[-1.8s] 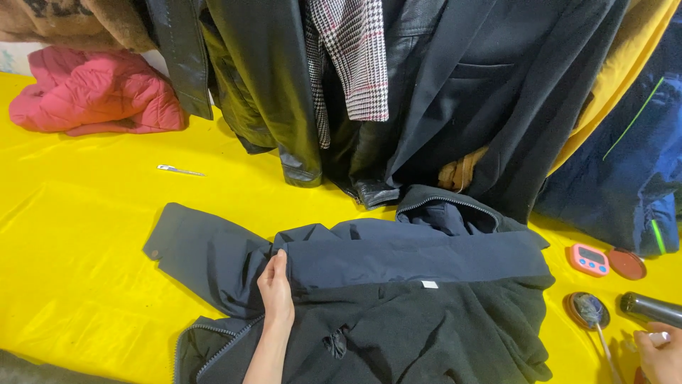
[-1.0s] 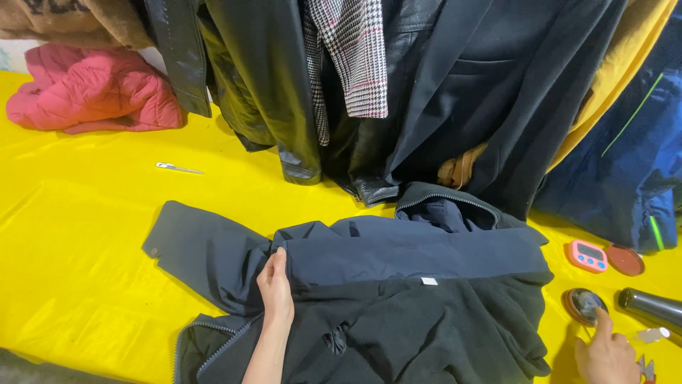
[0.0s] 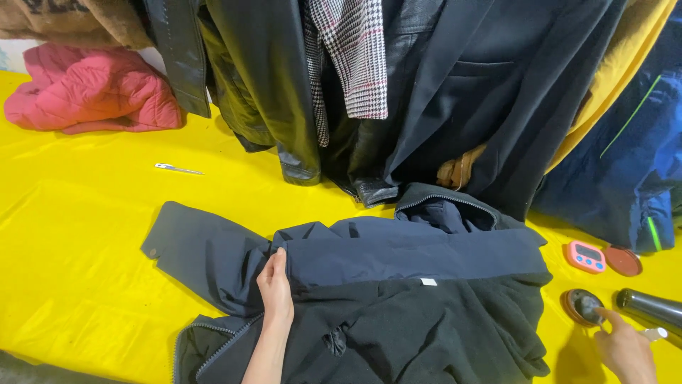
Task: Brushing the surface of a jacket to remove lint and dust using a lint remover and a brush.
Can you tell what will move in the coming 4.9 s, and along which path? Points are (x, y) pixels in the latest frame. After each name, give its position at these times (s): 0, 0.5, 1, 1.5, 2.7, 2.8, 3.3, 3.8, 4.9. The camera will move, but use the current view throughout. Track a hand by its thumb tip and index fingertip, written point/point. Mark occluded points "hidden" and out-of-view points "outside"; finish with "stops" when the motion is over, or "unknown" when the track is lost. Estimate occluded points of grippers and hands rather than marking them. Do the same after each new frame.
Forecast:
brush with grey wrapped head: (593, 313) (589, 305) (601, 299) (396, 262) (339, 250) (308, 281) (309, 245) (299, 265) (312, 279)
left hand: (282, 250)/(285, 246) (281, 250)/(285, 246) (281, 250)/(286, 246) (292, 252)/(293, 245) (284, 249)/(290, 245) (279, 250)/(294, 243) (255, 256)/(284, 245) (252, 259)/(284, 246) (284, 251)/(292, 247)
right hand: (605, 334)/(598, 309) (594, 324)/(597, 305) (606, 322)/(612, 302) (415, 284)/(403, 261) (354, 260)/(346, 247) (326, 291)/(311, 281) (323, 258)/(315, 242) (316, 275)/(306, 263) (332, 288)/(319, 277)

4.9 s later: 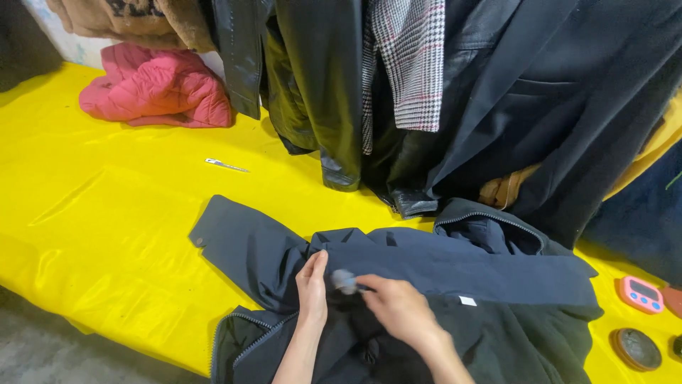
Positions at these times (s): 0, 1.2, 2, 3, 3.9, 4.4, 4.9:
brush with grey wrapped head: (348, 284) (336, 255) (402, 272) (348, 285) (416, 271) (368, 253) (341, 256)
right hand: (369, 294)/(356, 282) (344, 273)/(343, 253) (414, 288)/(410, 276) (363, 297)/(356, 284) (432, 287)/(426, 274) (380, 269)/(377, 254) (351, 274)/(351, 257)

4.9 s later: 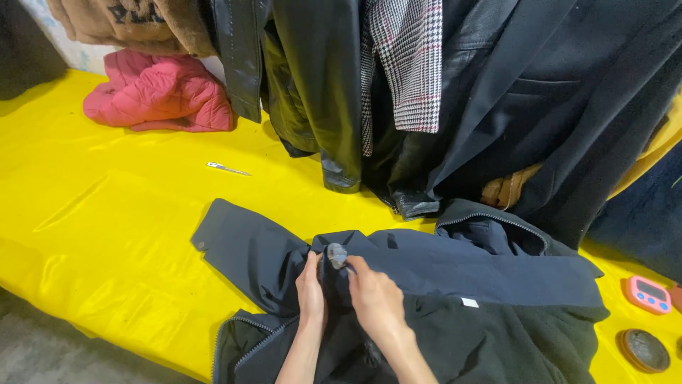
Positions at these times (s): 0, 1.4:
brush with grey wrapped head: (340, 258) (429, 285)
left hand: (312, 254)/(329, 248) (326, 255)/(324, 249)
right hand: (350, 276)/(350, 259) (441, 303)/(439, 290)

